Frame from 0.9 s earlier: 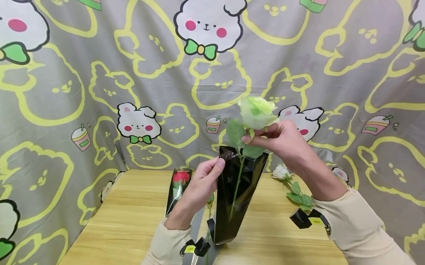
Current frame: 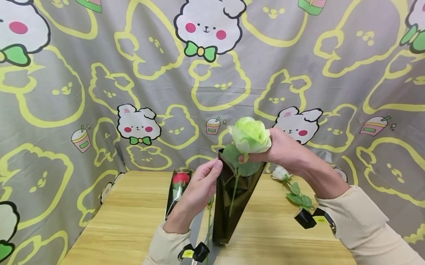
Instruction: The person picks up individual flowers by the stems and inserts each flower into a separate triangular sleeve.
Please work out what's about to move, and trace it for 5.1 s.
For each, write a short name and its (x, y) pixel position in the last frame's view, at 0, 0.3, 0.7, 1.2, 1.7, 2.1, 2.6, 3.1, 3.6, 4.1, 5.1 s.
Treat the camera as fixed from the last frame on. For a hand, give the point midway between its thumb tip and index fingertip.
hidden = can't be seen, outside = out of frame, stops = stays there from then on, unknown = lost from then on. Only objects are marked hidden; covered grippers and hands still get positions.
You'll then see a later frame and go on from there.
light green rose: (244, 151) (241, 157) (239, 160) (237, 158) (241, 153) (234, 167) (235, 164) (226, 153) (221, 152) (223, 153) (220, 156)
black triangular sleeve: (233, 194) (233, 195) (232, 196) (233, 195) (234, 197) (241, 200) (244, 202) (233, 193) (229, 193) (228, 193) (224, 193)
left hand: (228, 166) (223, 160) (228, 161) (217, 159) (221, 155) (228, 162) (231, 166) (214, 150) (209, 143) (212, 149) (216, 153)
right hand: (241, 153) (241, 160) (238, 163) (251, 149) (259, 154) (251, 159) (253, 159) (246, 176) (237, 184) stops

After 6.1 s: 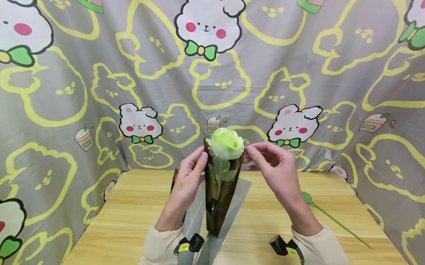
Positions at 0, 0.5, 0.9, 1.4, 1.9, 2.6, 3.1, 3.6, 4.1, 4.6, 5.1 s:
light green rose: (224, 155) (227, 154) (226, 158) (214, 156) (215, 156) (215, 154) (212, 149) (219, 149) (221, 149) (212, 141) (216, 146)
black triangular sleeve: (220, 188) (222, 190) (229, 194) (227, 200) (218, 199) (226, 198) (224, 191) (227, 186) (228, 176) (225, 178) (218, 183)
left hand: (211, 149) (211, 149) (229, 156) (216, 154) (214, 156) (227, 164) (218, 149) (206, 146) (206, 154) (197, 147) (200, 147)
right hand: (247, 152) (247, 156) (242, 158) (236, 155) (232, 157) (238, 152) (228, 176) (235, 172) (243, 169) (237, 181) (237, 172)

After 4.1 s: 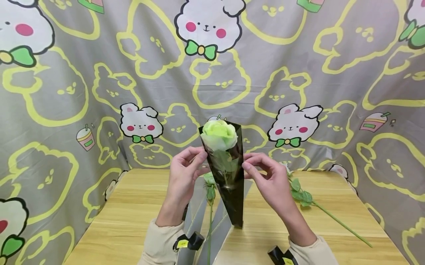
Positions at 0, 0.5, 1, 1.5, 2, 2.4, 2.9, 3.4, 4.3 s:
light green rose: (221, 149) (212, 141) (216, 145) (219, 150) (220, 150) (212, 149) (212, 151) (214, 152) (213, 147)
black triangular sleeve: (228, 175) (225, 177) (217, 182) (221, 182) (223, 177) (219, 177) (217, 179) (212, 173) (215, 187)
left hand: (206, 154) (197, 146) (200, 146) (208, 142) (206, 138) (197, 136) (198, 136) (200, 135) (212, 176)
right hand: (243, 168) (238, 181) (237, 172) (237, 162) (238, 162) (235, 186) (236, 163) (233, 161) (240, 152)

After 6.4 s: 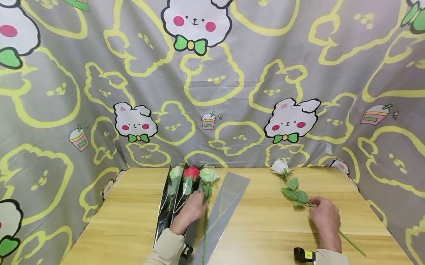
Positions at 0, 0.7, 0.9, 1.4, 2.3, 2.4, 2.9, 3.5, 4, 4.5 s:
white rose: (301, 198) (299, 197) (299, 197) (298, 191) (286, 177) (285, 178) (281, 176) (280, 176) (280, 175) (276, 169)
gray translucent triangular sleeve: (197, 237) (197, 237) (193, 223) (183, 214) (188, 196) (187, 195) (190, 203) (185, 204) (187, 205) (190, 189)
pale green rose: (208, 201) (208, 201) (208, 201) (215, 196) stops
left hand: (204, 203) (198, 199) (195, 199) (186, 191) (186, 175) (185, 173) (186, 172) (187, 172) (186, 173) (194, 176)
right hand: (315, 205) (314, 205) (314, 205) (310, 200) (296, 191) (295, 191) (291, 190) (289, 190) (289, 190) (285, 184)

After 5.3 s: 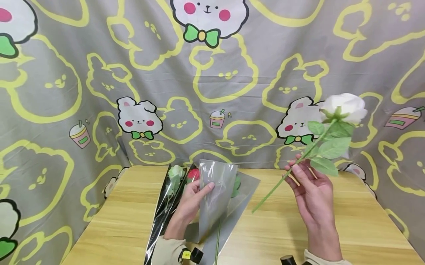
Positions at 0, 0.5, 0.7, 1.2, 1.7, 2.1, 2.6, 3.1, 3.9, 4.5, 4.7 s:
white rose: (316, 144) (345, 151) (351, 156) (348, 154) (309, 145) (275, 153) (287, 167) (286, 168) (262, 178) (255, 158) (254, 150)
gray translucent triangular sleeve: (213, 196) (222, 202) (224, 199) (223, 199) (223, 198) (225, 197) (228, 198) (231, 201) (224, 211) (227, 211) (229, 209)
left hand: (214, 185) (226, 195) (230, 199) (229, 198) (231, 197) (235, 197) (235, 201) (237, 203) (239, 200) (233, 180) (232, 178)
right hand: (296, 162) (313, 162) (316, 162) (311, 163) (270, 172) (251, 178) (301, 161) (289, 169) (263, 177) (256, 156) (256, 146)

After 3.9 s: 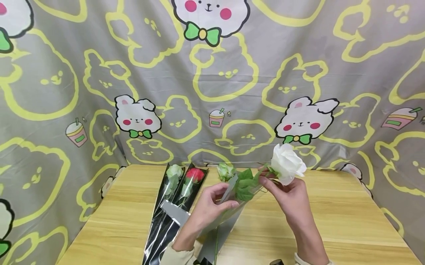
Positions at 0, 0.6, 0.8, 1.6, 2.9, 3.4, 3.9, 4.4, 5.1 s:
white rose: (262, 177) (257, 156) (256, 149) (258, 145) (244, 171) (244, 172) (244, 177) (240, 180) (240, 184)
gray translucent triangular sleeve: (224, 210) (228, 210) (230, 208) (232, 211) (239, 219) (238, 225) (240, 216) (237, 224) (249, 217)
left hand: (239, 199) (234, 179) (233, 177) (225, 184) (233, 182) (221, 187) (225, 182) (223, 182) (226, 179)
right hand: (264, 176) (258, 155) (258, 145) (261, 143) (247, 166) (247, 171) (248, 177) (244, 185) (246, 179)

